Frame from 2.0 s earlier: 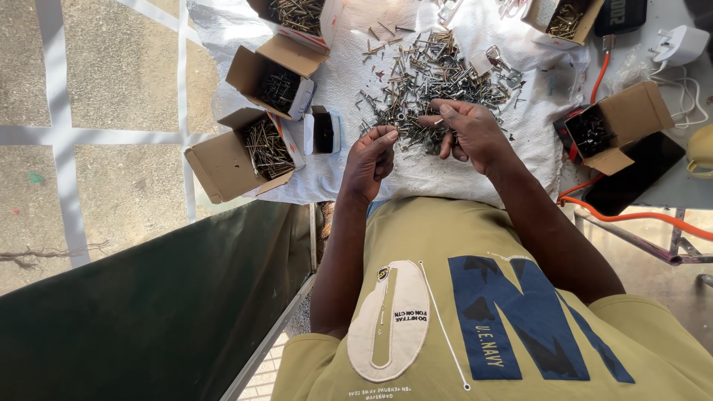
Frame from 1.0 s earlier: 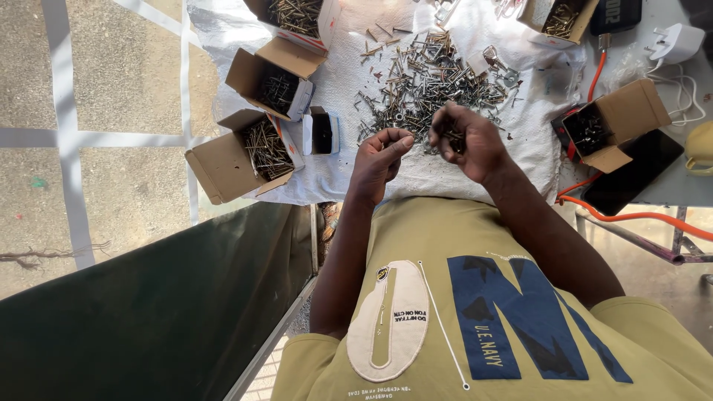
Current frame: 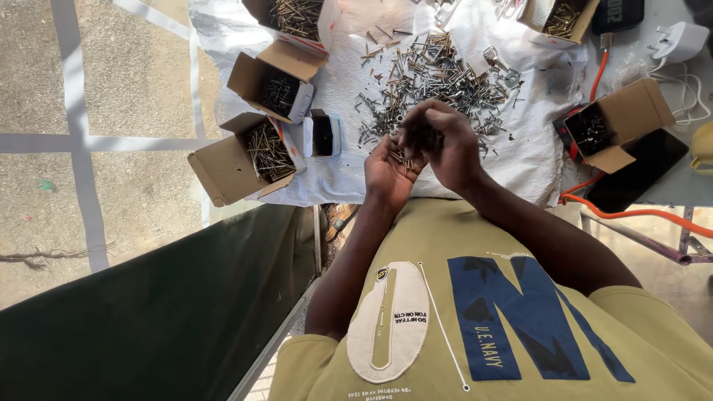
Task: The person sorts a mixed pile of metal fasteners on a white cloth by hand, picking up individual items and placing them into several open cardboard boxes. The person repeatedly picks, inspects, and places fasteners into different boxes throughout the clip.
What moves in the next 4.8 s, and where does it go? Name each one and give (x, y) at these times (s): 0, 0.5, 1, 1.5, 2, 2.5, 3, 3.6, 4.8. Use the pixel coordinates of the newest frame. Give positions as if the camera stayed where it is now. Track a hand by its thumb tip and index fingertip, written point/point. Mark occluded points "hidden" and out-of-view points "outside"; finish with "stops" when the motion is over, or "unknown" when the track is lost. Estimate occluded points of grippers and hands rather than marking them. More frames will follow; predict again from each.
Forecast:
handful of brass screws: (403, 159) hidden hidden hidden (370, 165) stops
left hand: (386, 137)/(402, 136) (358, 136)/(365, 164) (350, 142)/(358, 167) (357, 139)/(363, 163) (359, 138)/(369, 156) (365, 138)/(380, 148) (361, 139)/(370, 158) stops
right hand: (429, 114)/(403, 119) (411, 101)/(409, 98) (414, 128)/(418, 120) (419, 128)/(422, 122) (419, 130)/(423, 122) (396, 138)/(395, 138) (399, 138)/(403, 130) (382, 133)/(381, 127) (397, 117)/(401, 111)

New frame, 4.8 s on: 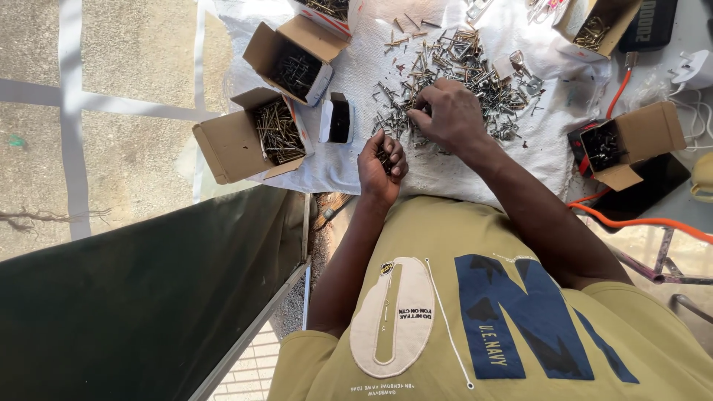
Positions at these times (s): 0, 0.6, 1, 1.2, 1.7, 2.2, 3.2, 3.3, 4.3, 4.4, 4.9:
handful of brass screws: (385, 158) (391, 156) (386, 158) (387, 159) (387, 157) (391, 158) (388, 157) (387, 158) (397, 147) (393, 142) hidden
left hand: (382, 129)/(389, 149) (385, 130)/(403, 137) (384, 132)/(391, 148) (386, 131)/(391, 148) (386, 129)/(395, 146) (385, 131)/(401, 143) (387, 125)/(390, 150) (388, 126)/(389, 150) (391, 122)/(401, 133) (383, 111)/(395, 130) (505, 121)/(511, 127)
right hand: (417, 111)/(421, 106) (413, 132)/(409, 128) (411, 104)/(408, 94) (412, 110)/(416, 101) (421, 107)/(420, 103) (396, 155)/(402, 146) (452, 107)/(453, 105) (449, 112)/(450, 110) (403, 147)/(409, 128) (417, 115)/(421, 108) (479, 107)/(448, 103)

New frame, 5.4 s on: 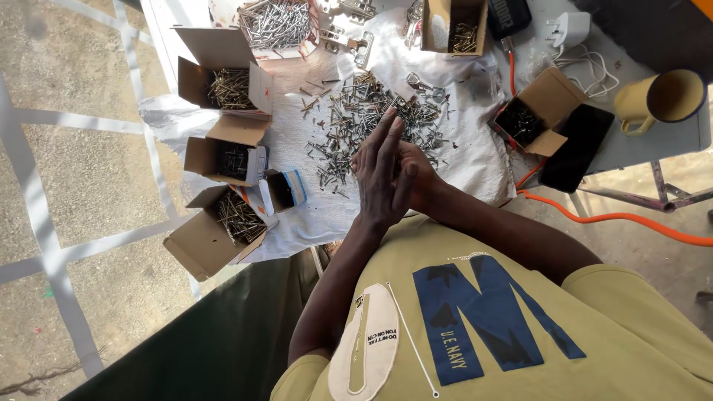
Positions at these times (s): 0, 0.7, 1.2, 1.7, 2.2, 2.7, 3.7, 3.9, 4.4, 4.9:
handful of brass screws: hidden hidden hidden hidden hidden hidden (373, 126) (380, 123) (398, 128) (415, 134)
left hand: (411, 169)/(396, 117) (352, 187)/(336, 161) (353, 191)/(341, 173) (350, 189)/(341, 174) (348, 176)/(329, 163) (350, 175)/(334, 162) (351, 173)/(336, 164) (351, 173)/(337, 164) (351, 170)/(342, 163) (371, 143)/(371, 139)
right hand: (369, 150)/(356, 148) outside (417, 60)/(413, 58) (379, 101)/(379, 84) (359, 123)/(354, 118) (360, 82)/(375, 74) (374, 116)/(369, 115) (382, 111)/(373, 111) (370, 135)/(378, 127) (413, 121)/(410, 123)

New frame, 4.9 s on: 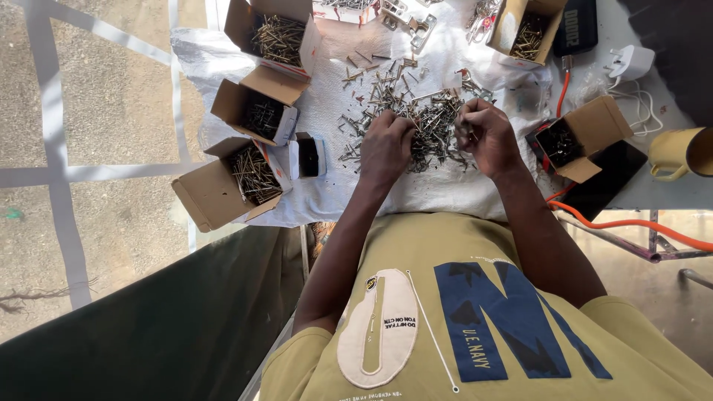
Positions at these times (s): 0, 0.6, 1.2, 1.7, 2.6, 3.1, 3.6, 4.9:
handful of brass screws: (465, 130) hidden hidden hidden hidden hidden hidden (453, 142)
left hand: (414, 130)/(413, 126) (393, 147)/(395, 143) (377, 140)/(376, 136) (392, 136)/(391, 126) (362, 142)/(363, 139) (359, 156)/(364, 162) (379, 117)/(372, 113) (378, 129)/(379, 125)
right hand: (467, 116)/(462, 118) (432, 152)/(434, 144) (423, 134)/(426, 138) (417, 138)/(420, 133) (394, 152)/(390, 137) (393, 152)/(393, 144) (426, 141)/(423, 137) (454, 127)/(443, 137)

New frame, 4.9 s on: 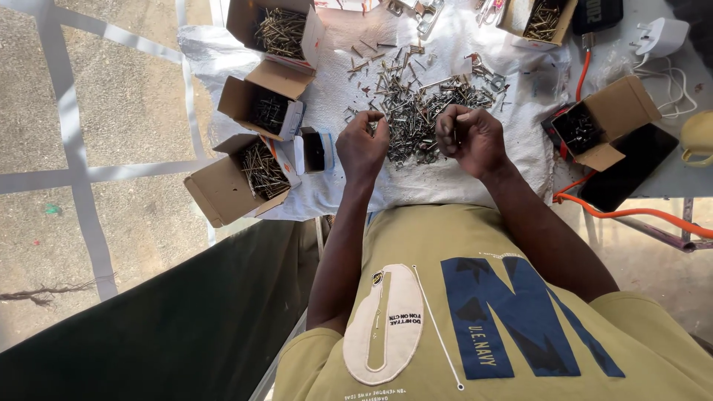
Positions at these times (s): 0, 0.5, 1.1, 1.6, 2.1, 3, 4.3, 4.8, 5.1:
handful of brass screws: (459, 133) hidden hidden hidden (471, 109) hidden (517, 118) (501, 123) (487, 126)
left hand: (382, 121)/(383, 117) (394, 114)/(389, 114) (382, 119)/(381, 119) (363, 137)/(363, 132) (383, 107)/(376, 116) (385, 114)/(383, 112) (382, 101)/(381, 98) (387, 109)/(378, 103) (392, 100)/(383, 100)
right hand: (460, 117)/(449, 128) (463, 92)/(463, 118) (432, 113)/(432, 105) (437, 102)/(440, 94) (468, 96)/(460, 99) (443, 87)/(442, 85) (515, 87)/(499, 97) (522, 80)/(475, 90) (490, 96)/(460, 96)

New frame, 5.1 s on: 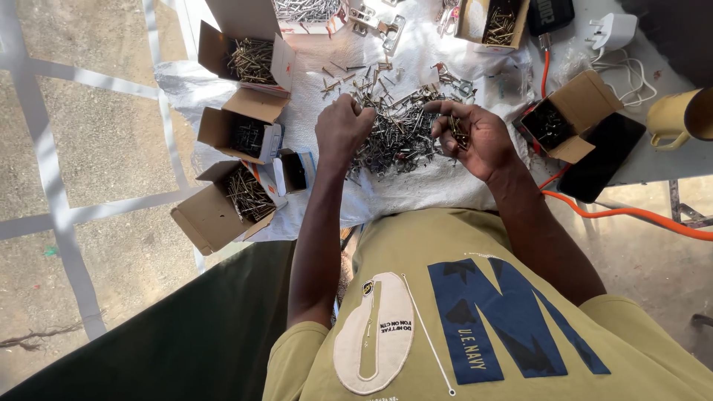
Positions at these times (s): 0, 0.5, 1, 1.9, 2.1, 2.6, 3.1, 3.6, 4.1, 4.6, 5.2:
handful of brass screws: (458, 131) (436, 156) (435, 162) (450, 144) (441, 150) (423, 164) hidden hidden hidden hidden hidden
left hand: (365, 115)/(358, 116) (370, 140)/(380, 152) (427, 158)/(428, 150) (383, 124)/(395, 132) (351, 114)/(377, 131) (416, 151)/(443, 127) (373, 355)/(414, 303) outside outside (431, 139)/(420, 138) (419, 89)/(425, 87)
right hand: (456, 103)/(429, 105) (421, 130)/(396, 127) (432, 120)/(397, 135) (447, 105)/(433, 127) (435, 116)/(422, 135) (417, 132)/(408, 144) (529, 6)/(536, 14) (440, 60)/(443, 57) (417, 73)/(422, 37) (461, 106)/(462, 98) (458, 113)/(460, 113)

